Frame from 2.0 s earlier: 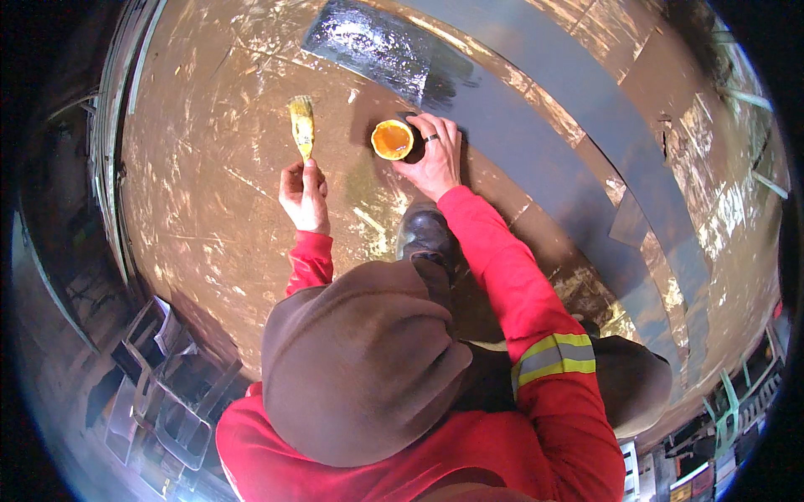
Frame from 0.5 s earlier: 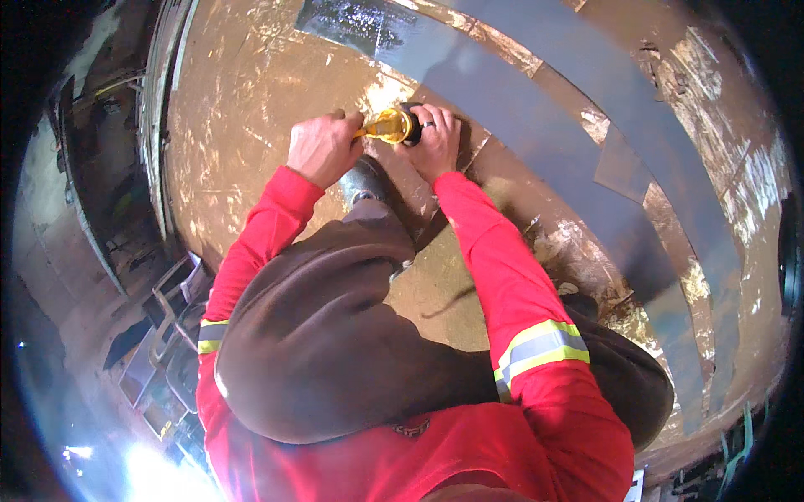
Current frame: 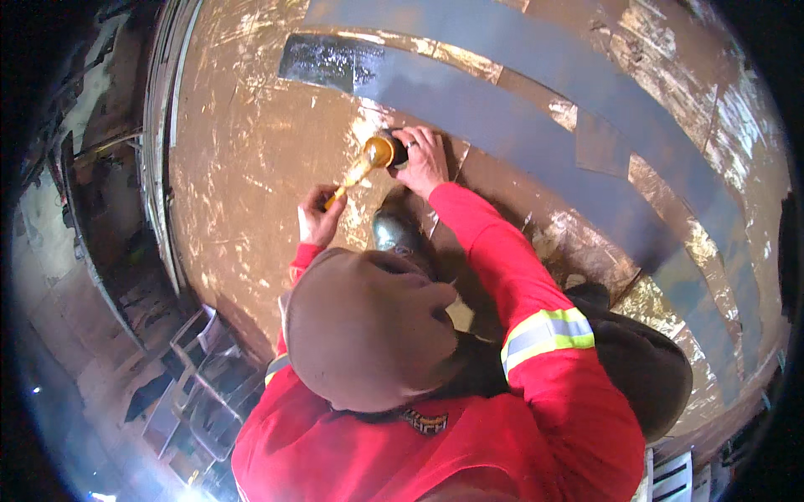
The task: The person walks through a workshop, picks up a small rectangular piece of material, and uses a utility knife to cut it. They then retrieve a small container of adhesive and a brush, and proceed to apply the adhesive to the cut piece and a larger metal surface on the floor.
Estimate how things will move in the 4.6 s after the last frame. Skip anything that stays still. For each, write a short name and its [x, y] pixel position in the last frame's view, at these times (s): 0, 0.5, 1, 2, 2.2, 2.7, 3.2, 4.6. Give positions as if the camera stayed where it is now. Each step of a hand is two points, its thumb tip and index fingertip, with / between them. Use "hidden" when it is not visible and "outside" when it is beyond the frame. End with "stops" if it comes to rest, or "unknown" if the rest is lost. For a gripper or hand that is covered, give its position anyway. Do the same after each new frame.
yellow paintbrush: [353, 177] [333, 176] [346, 173] [373, 85] [390, 75] [438, 92] [380, 50] [331, 61]
left hand: [343, 197]/[338, 191] [329, 208]/[321, 200] [340, 197]/[332, 193] [356, 107]/[351, 99] [368, 83]/[364, 76] [426, 94]/[422, 87] [369, 45]/[369, 45] [320, 58]/[319, 55]
right hand: [391, 165]/[394, 135] [397, 165]/[400, 131] [397, 162]/[400, 134] [484, 149]/[485, 126] [502, 154]/[495, 123] [485, 146]/[476, 125] [477, 142]/[475, 125] [477, 145]/[473, 124]

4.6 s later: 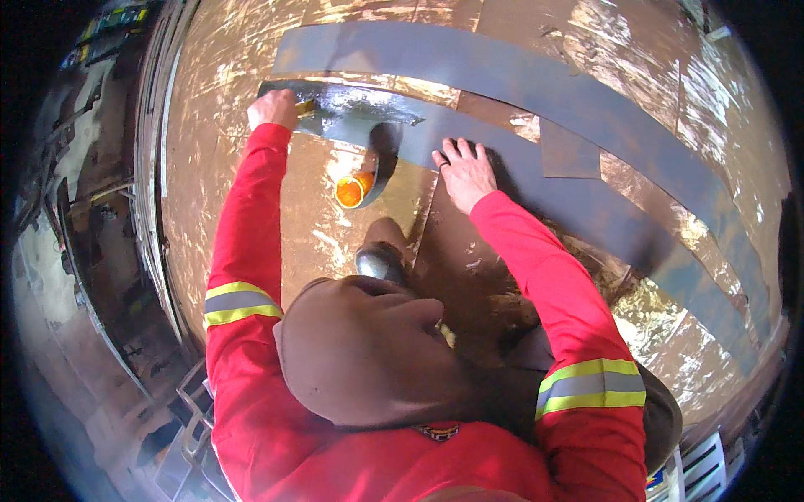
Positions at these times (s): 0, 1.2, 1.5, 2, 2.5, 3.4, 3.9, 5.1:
yellow paintbrush: [301, 108] [315, 130] [363, 141] [309, 129] [358, 140] [395, 107] [418, 113] [307, 195]
left hand: [291, 106]/[290, 103] [307, 126]/[303, 124] [352, 141]/[348, 139] [299, 127]/[296, 124] [349, 143]/[335, 142] [376, 104]/[368, 96] [404, 111]/[393, 102] [289, 204]/[279, 198]
right hand: [447, 172]/[441, 152] [452, 170]/[440, 151] [454, 172]/[443, 152] [452, 170]/[442, 150] [452, 171]/[441, 151] [445, 174]/[443, 159] [447, 174]/[442, 155] [416, 201]/[411, 179]

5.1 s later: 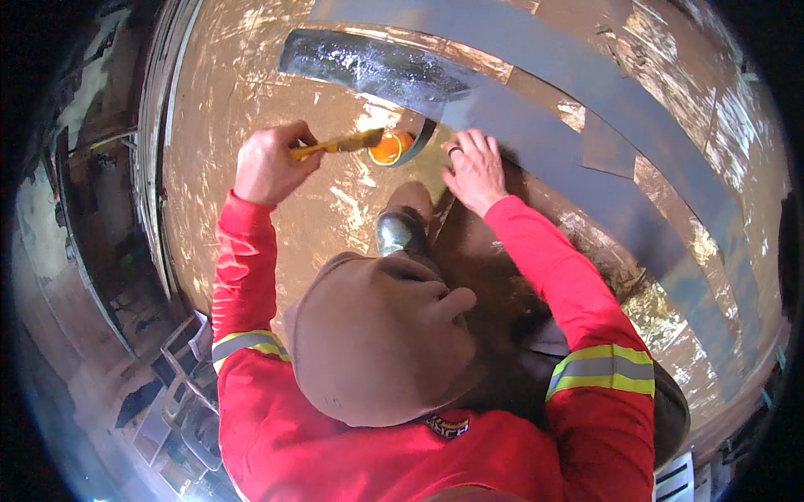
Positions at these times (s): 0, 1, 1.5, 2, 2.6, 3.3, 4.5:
yellow paintbrush: [339, 146] [350, 166] [334, 172] [355, 171] [327, 172] [357, 176] [242, 178]
left hand: [318, 152]/[307, 145] [333, 176]/[325, 175] [316, 194]/[312, 194] [349, 198]/[340, 194] [323, 204]/[321, 198] [348, 203]/[363, 198] [233, 222]/[235, 202]
right hand: [450, 170]/[447, 147] [401, 168]/[404, 136] [405, 166]/[408, 134] [427, 166]/[436, 134] [453, 166]/[456, 136] [500, 92]/[506, 79] [465, 28]/[465, 15]

